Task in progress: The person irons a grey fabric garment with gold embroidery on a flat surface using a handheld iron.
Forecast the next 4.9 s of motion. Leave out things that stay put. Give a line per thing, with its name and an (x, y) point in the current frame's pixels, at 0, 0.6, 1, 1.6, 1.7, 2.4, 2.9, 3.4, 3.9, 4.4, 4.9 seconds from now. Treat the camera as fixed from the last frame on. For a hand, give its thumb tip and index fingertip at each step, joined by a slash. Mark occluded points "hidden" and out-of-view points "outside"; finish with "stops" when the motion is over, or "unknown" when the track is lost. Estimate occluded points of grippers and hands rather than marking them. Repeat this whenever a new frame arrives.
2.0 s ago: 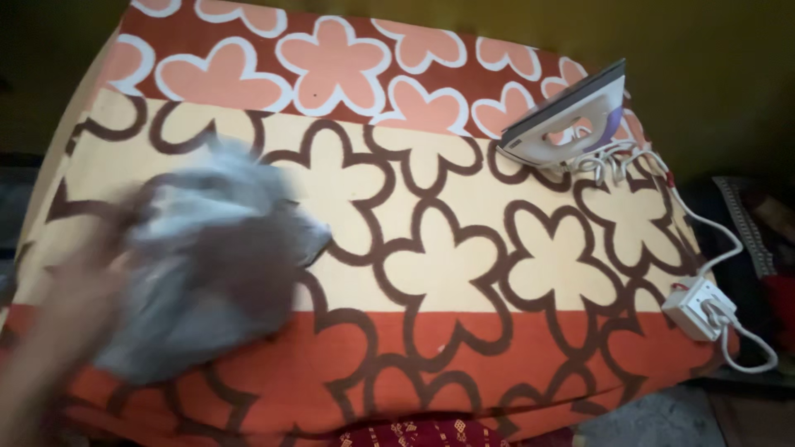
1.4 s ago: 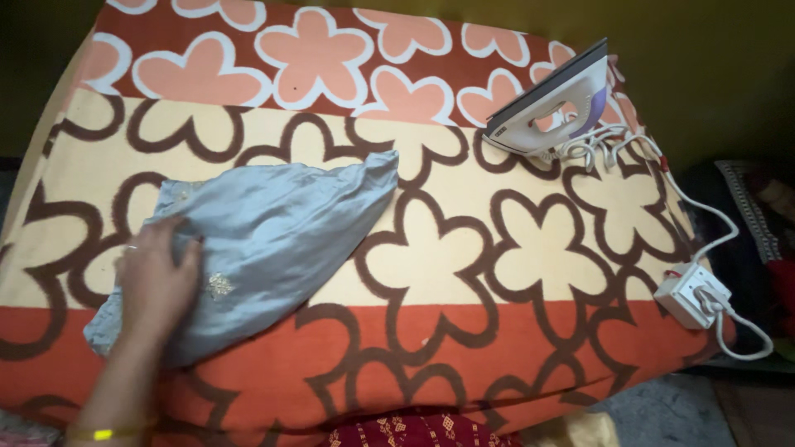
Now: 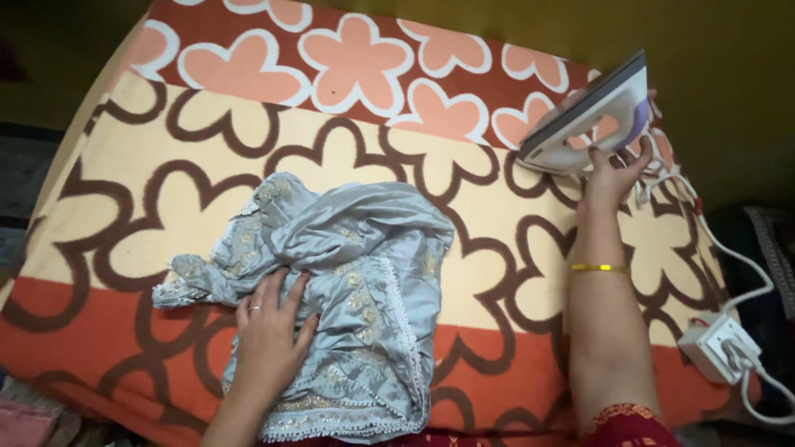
grey fabric with gold embroidery: (338, 292) (339, 278) (348, 260) (354, 262) (343, 264) (383, 194) (374, 190) (319, 219) (311, 244) (328, 238) (392, 220)
white and purple iron: (593, 122) (673, 157) (682, 165) (690, 159) stops
left hand: (314, 316)/(300, 273) (311, 284)/(307, 244) (334, 220)/(335, 198) (486, 336)/(515, 313) (421, 278)/(431, 268) (348, 128)/(359, 98) (487, 238)/(493, 236) unknown
right hand: (592, 150)/(638, 131) (683, 166)/(729, 169) (686, 174)/(741, 181) (469, 219)/(454, 214) (457, 253)/(447, 236) (548, 182)/(557, 179) (541, 194)/(544, 178) (581, 208)/(580, 201) (582, 228)/(582, 201) (469, 243)/(470, 234) (566, 182)/(567, 179)

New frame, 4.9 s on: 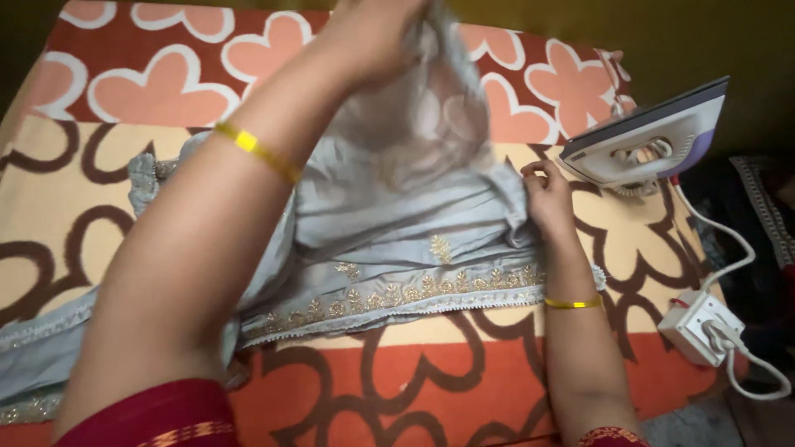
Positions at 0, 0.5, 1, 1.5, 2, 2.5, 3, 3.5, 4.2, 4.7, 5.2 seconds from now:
grey fabric with gold embroidery: (348, 236) (287, 247) (245, 274) (236, 274) (283, 195) (266, 202) (288, 206) (289, 205) (243, 172) (236, 152) (252, 141)
left hand: (400, 74)/(405, 33) (161, 192)/(185, 141) (83, 219)/(73, 169) (89, 183)/(65, 142) (191, 126)/(147, 82) (99, 302)/(47, 292) (108, 208)/(41, 176) (30, 110)/(23, 99) (171, 306)/(144, 273) (57, 268)/(57, 252) outside
right hand: (526, 171)/(527, 167) (513, 195)/(506, 179) (498, 186)/(496, 172) (398, 154)/(398, 143) (495, 115)/(493, 68) (570, 241)/(582, 243) (546, 206)/(548, 192) (516, 82)/(525, 80) (535, 212)/(550, 216) (540, 219)/(544, 212) (666, 191)/(667, 165)

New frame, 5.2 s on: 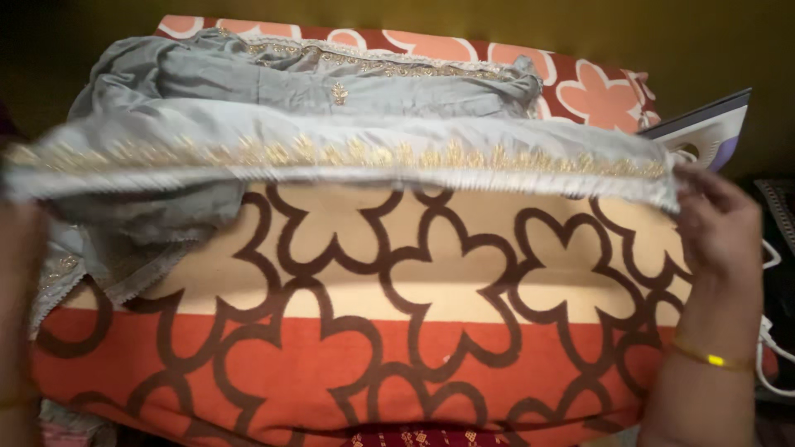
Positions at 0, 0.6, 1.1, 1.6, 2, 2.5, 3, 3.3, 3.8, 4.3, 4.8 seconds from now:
grey fabric with gold embroidery: (298, 137) (291, 164) (298, 186) (294, 198) (297, 197) (301, 197) (306, 193) stops
white and purple iron: (702, 134) (702, 134) (702, 134) (702, 134) (702, 134) (676, 141) (640, 148) (614, 166) (549, 248) (545, 180) (547, 223)
left hand: (66, 190)/(41, 162) (80, 281)/(67, 261) (49, 324)/(43, 317) (225, 364)/(228, 332) (231, 375)/(245, 348) (384, 332)/(397, 308) (441, 335)/(448, 318) (544, 312)/(543, 306) (551, 367)/(562, 336) (557, 378)/(570, 351) (457, 246)/(460, 243)
right hand: (680, 194)/(682, 171) (586, 273)/(574, 248) (600, 299)/(589, 263) (591, 309)/(581, 271) (588, 312)/(576, 272) (675, 170)/(737, 165) (670, 129)/(686, 119) (628, 141)/(645, 119) (552, 233)/(562, 206) (537, 163)/(553, 146) (557, 220)/(546, 195)

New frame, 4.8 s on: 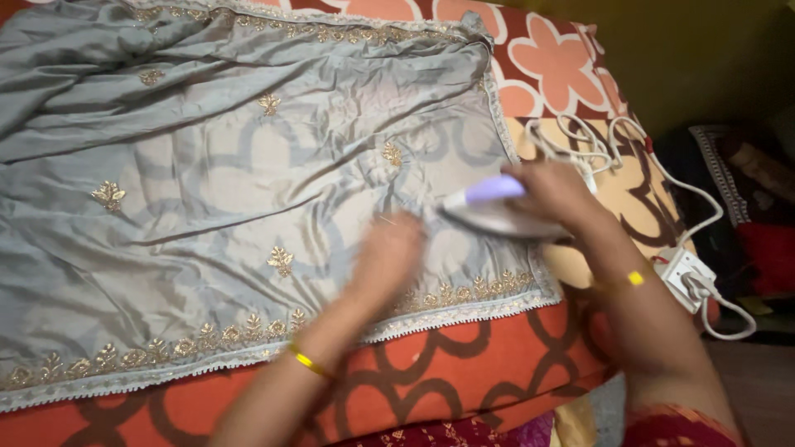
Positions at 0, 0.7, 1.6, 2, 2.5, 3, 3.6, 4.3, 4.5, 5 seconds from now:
white and purple iron: (503, 209) (452, 155) (439, 248) (390, 144) (436, 278) (496, 156) (505, 282) (319, 298) (401, 314) (507, 254)
left hand: (413, 239)/(416, 234) (274, 195)/(262, 171) (270, 188)/(260, 179) (271, 196)/(272, 173) (253, 191)/(245, 183) (252, 190)/(246, 186) (287, 330)/(283, 306) (228, 406)/(237, 381) (238, 398)/(237, 383) (339, 320)/(324, 270)
right hand: (513, 201)/(501, 175) (444, 145)/(449, 125) (447, 239)/(439, 223) (383, 135)/(384, 113) (445, 276)/(438, 262) (499, 139)/(506, 120) (512, 272)/(502, 259) (319, 281)/(298, 272) (409, 311)/(394, 300) (512, 238)/(511, 217)

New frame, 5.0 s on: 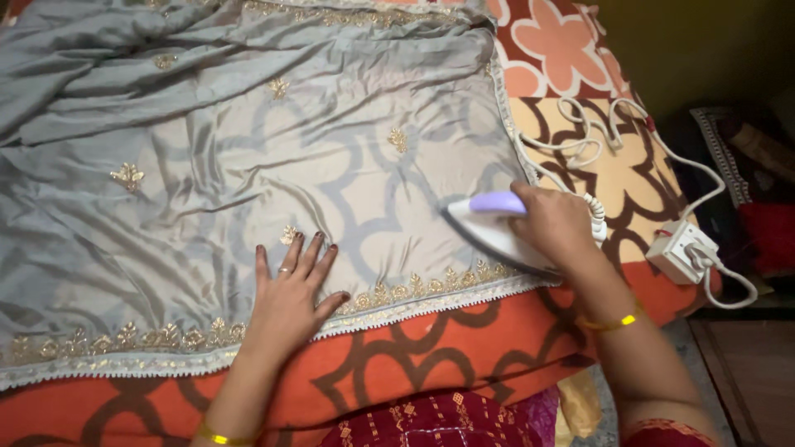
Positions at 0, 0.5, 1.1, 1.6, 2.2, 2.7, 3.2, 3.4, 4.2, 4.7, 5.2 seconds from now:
grey fabric with gold embroidery: (248, 178) (248, 178) (248, 178) (248, 178) (248, 178) (236, 182) (247, 222) (250, 230) (258, 197) (261, 190) (259, 201)
white and purple iron: (512, 227) (585, 242) (593, 56) (583, 88) (573, 78) stops
left hand: (347, 295)/(332, 247) (346, 295)/(332, 245) (350, 297)/(338, 246) (347, 298)/(333, 248) (301, 316)/(288, 264) (70, 308)/(63, 322) (37, 425)/(16, 433) (32, 421)/(12, 428) (17, 151)/(19, 148) (308, 253)/(302, 245) (216, 342)/(208, 332)
right hand: (517, 217)/(516, 196) (593, 230)/(585, 208) (603, 64)/(638, 53) (585, 97)/(604, 85) (579, 142)/(602, 133) (540, 228)/(561, 201) (542, 367)/(530, 330) (551, 394)/(539, 363) (501, 145)/(508, 148) (504, 134)/(513, 136) (519, 250)/(536, 255)

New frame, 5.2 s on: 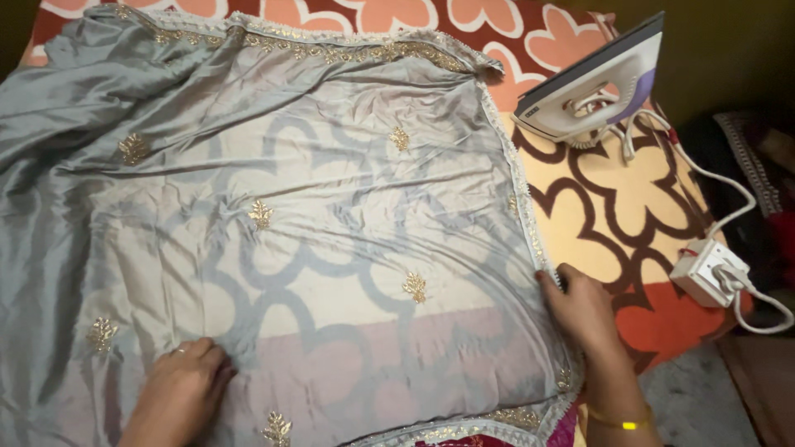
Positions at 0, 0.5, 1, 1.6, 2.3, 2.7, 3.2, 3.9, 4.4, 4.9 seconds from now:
white and purple iron: (595, 89) (595, 89) (595, 89) (600, 82) (431, 245) (464, 138) (494, 228) (405, 143) (398, 244) (344, 193)
left hand: (230, 370)/(222, 360) (181, 392)/(201, 368) (245, 399)/(211, 403) (547, 370)/(566, 318) (315, 185)/(307, 162) (320, 191)/(310, 160) (320, 192)/(310, 161) (286, 183)/(281, 160) (274, 182)/(268, 163) (249, 169)/(255, 162)
right hand: (539, 273)/(558, 278) (564, 299)/(555, 284) (579, 283)/(577, 267) (612, 84)/(641, 67) (432, 232)/(424, 218) (453, 125)/(459, 101) (504, 226)/(486, 205) (396, 133)/(398, 110) (394, 247)/(388, 222) (339, 174)/(330, 163)

